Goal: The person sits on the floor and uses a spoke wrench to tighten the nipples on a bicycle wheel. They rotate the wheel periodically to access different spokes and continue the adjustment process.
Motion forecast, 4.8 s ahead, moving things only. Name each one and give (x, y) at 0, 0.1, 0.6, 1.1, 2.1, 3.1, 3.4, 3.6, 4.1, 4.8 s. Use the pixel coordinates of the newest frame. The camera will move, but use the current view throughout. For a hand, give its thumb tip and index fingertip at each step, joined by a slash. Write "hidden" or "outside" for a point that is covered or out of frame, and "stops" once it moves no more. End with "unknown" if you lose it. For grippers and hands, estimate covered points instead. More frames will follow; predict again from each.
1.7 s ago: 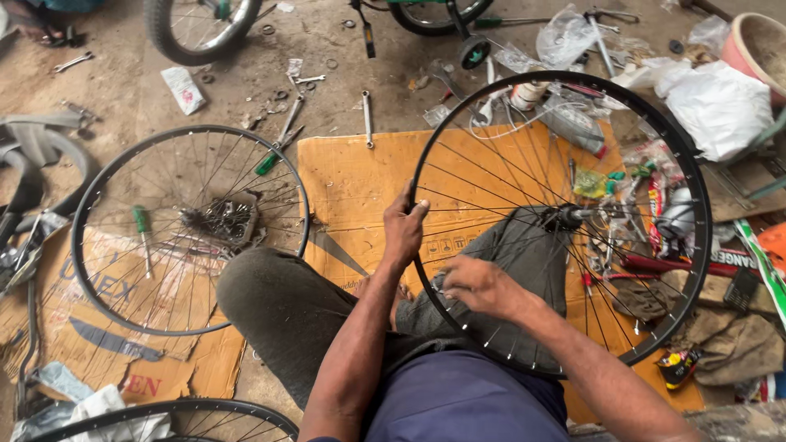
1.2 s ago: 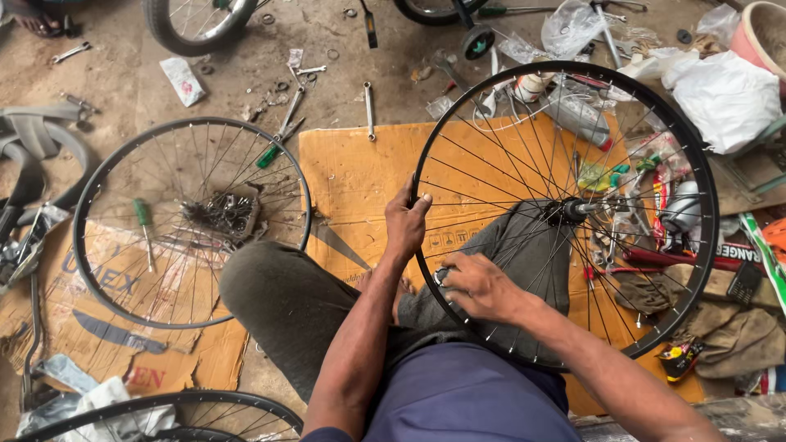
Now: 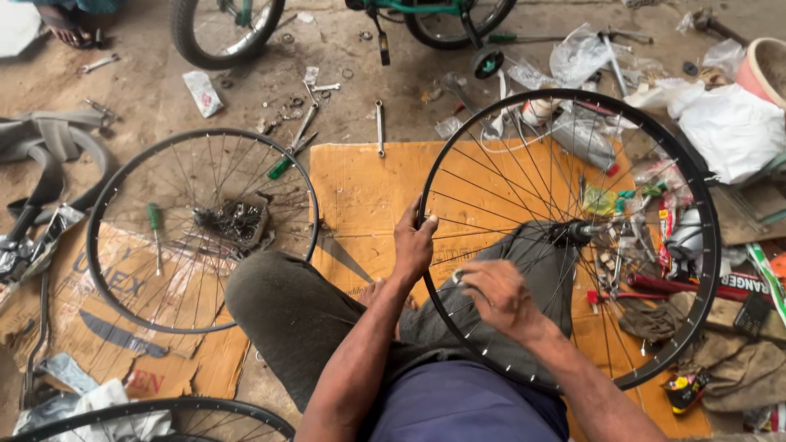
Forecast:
small round metal spoke wrench: (461, 277) (470, 285) (452, 293) (450, 289) (451, 294) (453, 294) (449, 291) (451, 294) (452, 286) (444, 288)
left hand: (434, 216)/(424, 192) (439, 222)/(424, 195) (442, 208)/(428, 179) (439, 210)/(425, 185) (460, 202)/(433, 168) (436, 224)/(423, 201) (433, 220)/(418, 198) (434, 219)/(419, 195) (430, 219)/(415, 198) (395, 205)/(408, 199)
right hand: (463, 290)/(465, 281) (473, 292)/(472, 285) (455, 302)/(453, 294) (450, 291)/(450, 284) (459, 300)/(458, 289) (459, 301)/(456, 281) (454, 308)/(452, 294) (455, 308)/(454, 285) (456, 297)/(463, 295) (441, 291)/(450, 284)

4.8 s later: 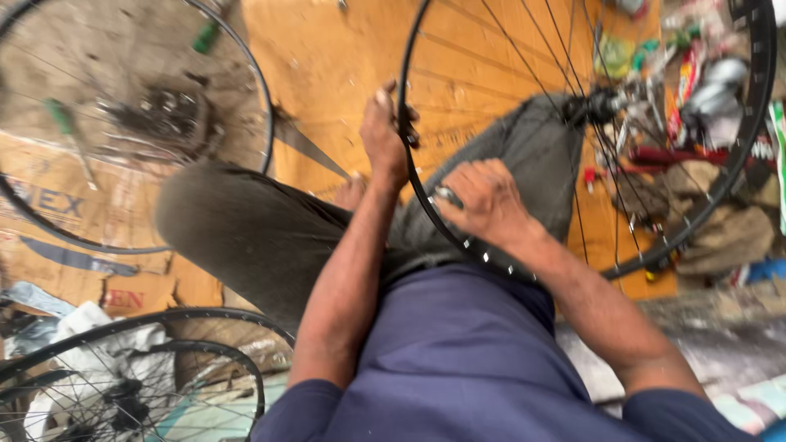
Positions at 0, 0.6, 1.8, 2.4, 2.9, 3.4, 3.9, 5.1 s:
black spoked bicycle wheel: (587, 108) (607, 135) (607, 142) (606, 146) (609, 143) (615, 139) (612, 140) (609, 135)
small round metal spoke wrench: (445, 196) (461, 216) (461, 228) (462, 189) (447, 196) (440, 194) (440, 191) (434, 187)
left hand: (379, 95)/(395, 83) (422, 122)/(421, 110) (437, 133)/(420, 99) (435, 129)/(419, 97) (431, 129)/(416, 98) (425, 129)/(413, 102) (426, 127)/(411, 98) (425, 125)/(405, 97)
right hand: (441, 200)/(452, 192) (460, 218)/(466, 208) (469, 235)/(453, 212) (466, 203)/(465, 191) (446, 198)/(444, 190) (448, 199)/(447, 182) (438, 202)/(442, 181) (452, 190)/(454, 183)

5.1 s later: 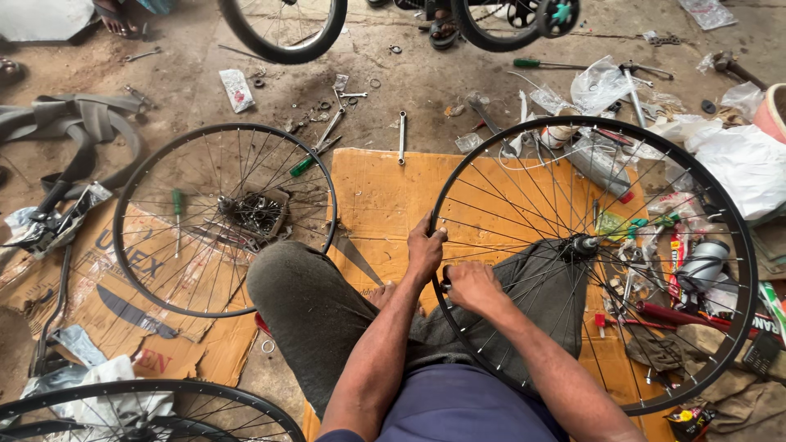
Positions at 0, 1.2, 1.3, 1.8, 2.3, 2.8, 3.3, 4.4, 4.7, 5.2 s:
black spoked bicycle wheel: (593, 262) (602, 264) (601, 269) (586, 265) (585, 268) (585, 271) (588, 269) (595, 265) (597, 261) (571, 249)
small round metal spoke wrench: (445, 284) hidden hidden (449, 284) (447, 278) (447, 284) (448, 283) (573, 109) (495, 236) (474, 257)
left hand: (444, 231)/(431, 208) (577, 163)/(582, 134) (579, 160)/(577, 122) (445, 243)/(429, 229) (444, 230)/(438, 212) (446, 229)/(438, 213) (442, 229)/(437, 212) (452, 236)/(444, 218) (458, 230)/(450, 213) (435, 221)/(441, 213)
right hand: (460, 289)/(462, 284) (437, 302)/(443, 284) (438, 305)/(445, 288) (452, 291)/(450, 274) (447, 288)/(448, 266) (448, 289)/(450, 278) (447, 290)/(449, 274) (563, 128)/(579, 118) (488, 244)/(497, 236) (471, 270)/(478, 258)

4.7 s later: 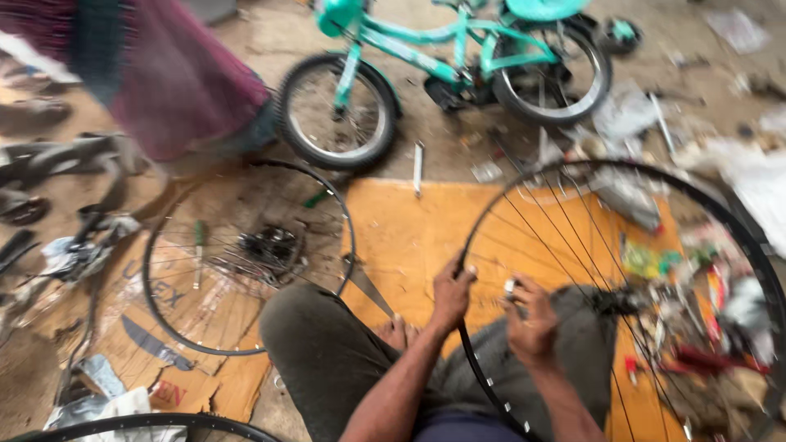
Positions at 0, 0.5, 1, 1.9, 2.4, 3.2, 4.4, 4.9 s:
black spoked bicycle wheel: (624, 309) (595, 299) (590, 291) (594, 301) (595, 295) (595, 298) stops
small round metal spoke wrench: (511, 289) (490, 309) (466, 303) (469, 330) (468, 332) (471, 340) (469, 341) (466, 347)
left hand: (473, 271)/(464, 252) (448, 265)/(454, 255) (434, 263)/(438, 251) (468, 269)/(458, 248) stops
right hand: (504, 296)/(514, 289) (486, 322)/(493, 311) (472, 312)/(472, 307) (477, 331)/(473, 319) (475, 334)/(465, 318) (473, 355)/(473, 333) (467, 337)/(467, 330) (474, 358)/(474, 346)

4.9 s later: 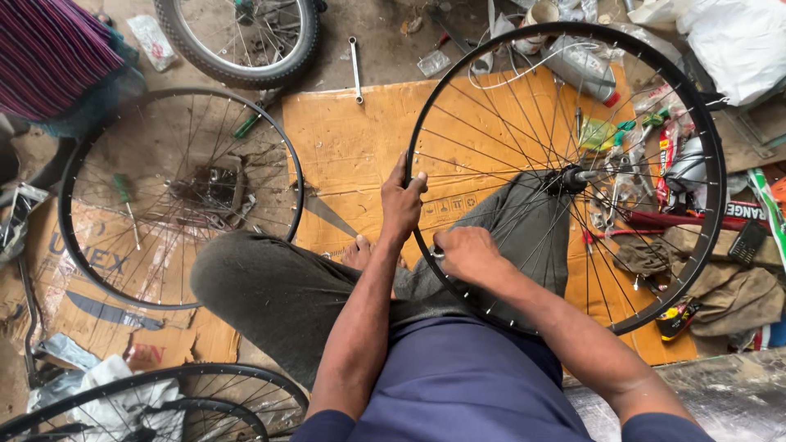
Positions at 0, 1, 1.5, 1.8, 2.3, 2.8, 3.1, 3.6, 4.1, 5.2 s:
small round metal spoke wrench: (438, 250) (443, 250) (439, 247) (436, 248) (447, 242) (431, 235) (437, 242) (440, 237) (443, 244) (437, 244)
left hand: (423, 177)/(406, 150) (421, 175)/(408, 153) (417, 176)/(406, 155) (405, 168)/(404, 154) (397, 166)/(404, 153) (414, 170)/(404, 152) (420, 171)/(405, 150) (422, 175)/(409, 152) stops
right hand: (447, 259)/(446, 248) (444, 262)/(443, 243) (443, 263)/(431, 240) (443, 263)/(444, 254) (453, 258)/(454, 245) (435, 239)/(432, 233) (441, 239)/(437, 227) (440, 242)/(439, 232) (451, 242)/(442, 230) (452, 243)/(445, 237)

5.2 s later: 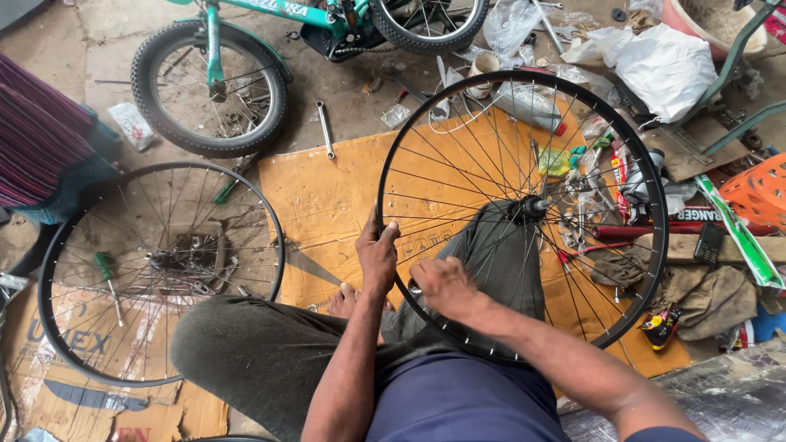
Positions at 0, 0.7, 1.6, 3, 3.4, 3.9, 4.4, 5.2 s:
black spoked bicycle wheel: (522, 214) (532, 216) (529, 215) (534, 259) (530, 260) (523, 246) (530, 220) (536, 227)
left hand: (394, 224)/(382, 203) (394, 227)/(381, 206) (394, 225)/(381, 204) (407, 248)/(396, 229) (415, 240)/(406, 218) (419, 229)/(407, 202) (393, 235)/(379, 211) (396, 233)/(383, 209)
right hand: (429, 284)/(421, 278) (420, 300)/(410, 272) (419, 296)/(411, 269) (422, 310)/(415, 285) (427, 309)/(421, 282) (431, 305)/(426, 280) (412, 305)/(406, 281) (413, 304)/(407, 278)

